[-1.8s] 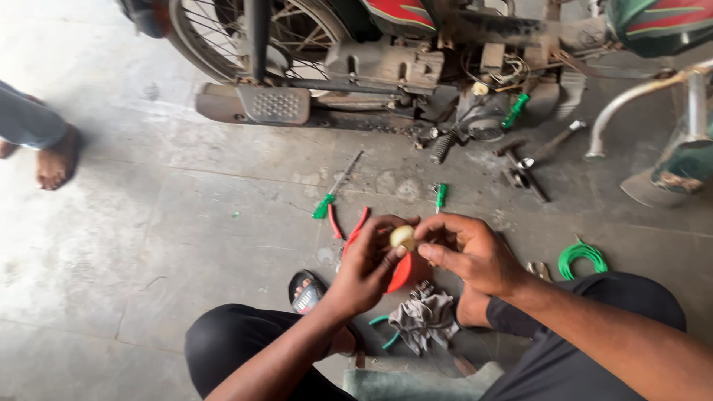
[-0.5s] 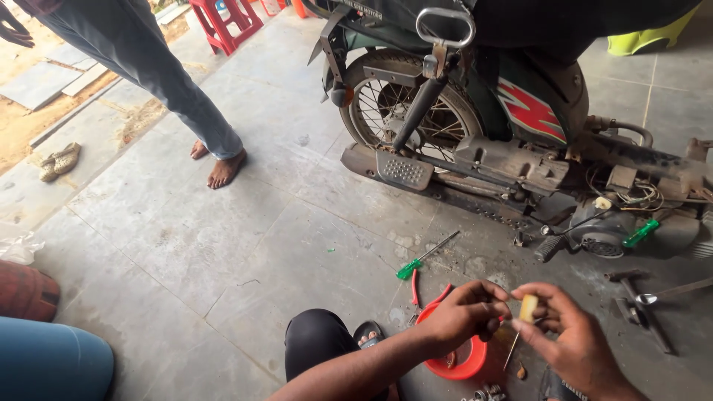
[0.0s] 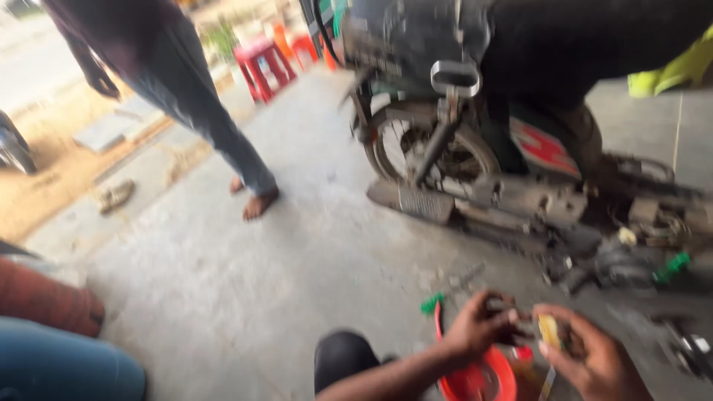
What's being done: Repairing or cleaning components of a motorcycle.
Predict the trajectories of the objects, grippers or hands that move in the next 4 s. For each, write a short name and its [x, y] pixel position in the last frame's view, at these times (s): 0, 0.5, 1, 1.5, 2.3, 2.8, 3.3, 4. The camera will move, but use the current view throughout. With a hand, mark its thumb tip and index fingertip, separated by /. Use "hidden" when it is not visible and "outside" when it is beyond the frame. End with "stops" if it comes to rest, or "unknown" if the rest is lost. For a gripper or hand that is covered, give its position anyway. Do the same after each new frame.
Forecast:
cream plastic carburetor float: [550, 332] [567, 332] [561, 333] [561, 330] [561, 334] [562, 331] [559, 329] [552, 324]
small metal coil spring with needle: hidden hidden [539, 309] [544, 316] [545, 322] [560, 326] [572, 330] [565, 334]
left hand: [512, 313]/[511, 300] [536, 313]/[543, 308] [538, 325]/[540, 295] [542, 328]/[546, 309] [541, 327]/[537, 320] [546, 335]/[541, 329] [544, 332]/[547, 322] [539, 327]/[540, 322]
right hand: [545, 348]/[540, 313] [557, 343]/[558, 312] [552, 349]/[552, 310] [552, 347]/[557, 309] [548, 349]/[555, 312] [552, 346]/[559, 314] [552, 348]/[556, 311] [560, 340]/[564, 324]

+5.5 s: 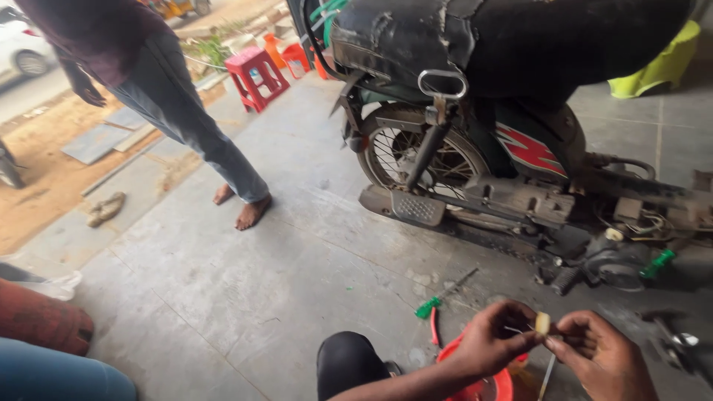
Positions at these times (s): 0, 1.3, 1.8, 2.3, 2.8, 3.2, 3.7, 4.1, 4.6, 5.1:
cream plastic carburetor float: [543, 324] [534, 320] [528, 316] [536, 325] stops
small metal coil spring with needle: [558, 334] [570, 320] [567, 323] [568, 330] [571, 328] [569, 331] stops
left hand: [539, 338]/[533, 324] [538, 331]/[539, 307] [524, 310]/[527, 303] [536, 327]/[536, 314] [540, 329]/[546, 320] [537, 333]/[543, 314] [536, 332]/[542, 313] [542, 338]/[544, 316] stops
right hand: [554, 344]/[564, 329] [577, 326]/[559, 311] [564, 328]/[555, 316] [558, 334]/[559, 319] [562, 334]/[560, 320] [558, 337]/[557, 322] [556, 339]/[554, 324] [558, 339]/[556, 324] [560, 344]/[558, 327] [564, 345]/[561, 330]

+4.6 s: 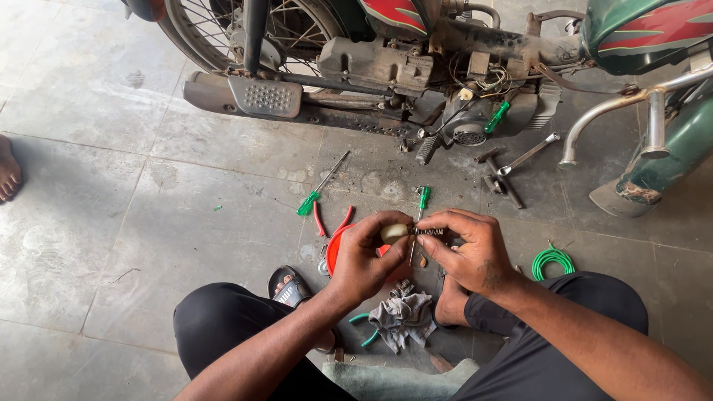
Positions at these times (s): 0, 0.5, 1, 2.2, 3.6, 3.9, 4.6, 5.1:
small metal coil spring with needle: [430, 232] [431, 231] [434, 231] [434, 235] [422, 211] [423, 213] [419, 216] [429, 202]
right hand: [423, 241]/[420, 225] [427, 242]/[423, 227] [429, 240]/[424, 225] [425, 243]/[423, 229] [417, 215]/[415, 203] [418, 218]/[417, 203] [418, 220]/[419, 207] [425, 210]/[421, 195]

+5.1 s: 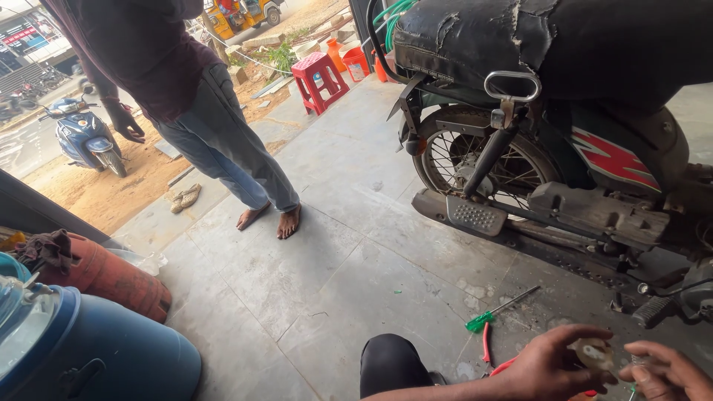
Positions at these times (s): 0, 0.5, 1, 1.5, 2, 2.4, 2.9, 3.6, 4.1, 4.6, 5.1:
cream plastic carburetor float: [595, 354] [594, 366] [596, 355] [609, 358] [611, 360] [612, 360] [610, 360] [597, 355] [601, 357] [589, 348] [594, 337]
small metal coil spring with needle: [639, 360] [638, 364] [633, 365] [629, 365] [633, 365] [639, 364] [634, 369] [630, 371] [626, 366] [624, 362] [622, 357]
left hand: [600, 378]/[600, 341] [605, 388]/[600, 367] [596, 361]/[602, 344] [599, 364]/[601, 347] [601, 364]/[601, 350] [603, 362]/[603, 346] [603, 362]/[602, 352] [592, 355]/[597, 341] [597, 361]/[605, 347] [582, 358]/[598, 348] [580, 325]/[596, 325]
right hand: [632, 366]/[627, 347] [627, 365]/[631, 351] [641, 364]/[646, 345] [623, 371]/[631, 354] [627, 370]/[636, 356] [636, 369]/[647, 353] [629, 373]/[635, 356] [625, 375]/[633, 362] [624, 373]/[626, 358] [627, 371]/[625, 356] [627, 366]/[616, 352]

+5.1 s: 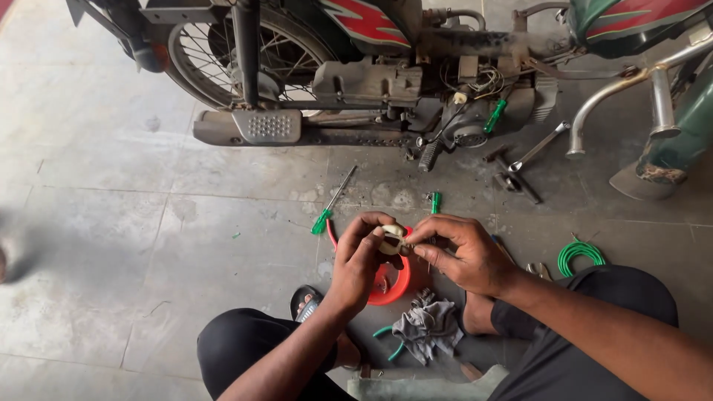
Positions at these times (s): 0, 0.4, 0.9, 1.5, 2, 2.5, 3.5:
left hand: [378, 232]/[390, 224] [393, 236]/[392, 221] [401, 243]/[396, 219] [396, 245]/[389, 228] [390, 243]/[388, 226] [391, 242]/[390, 226] [401, 249]/[397, 229]
right hand: [420, 251]/[409, 242] [422, 239]/[414, 234] [418, 242]/[416, 231] [414, 243]/[414, 230] [422, 239]/[413, 227] [416, 249]/[407, 225] [419, 246]/[414, 231]

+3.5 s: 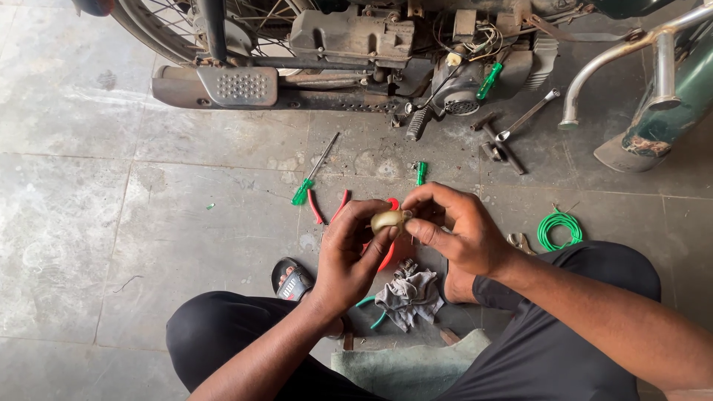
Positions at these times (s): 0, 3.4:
left hand: [393, 230]/[389, 209] [404, 169]/[405, 159]
right hand: [413, 226]/[407, 210] outside

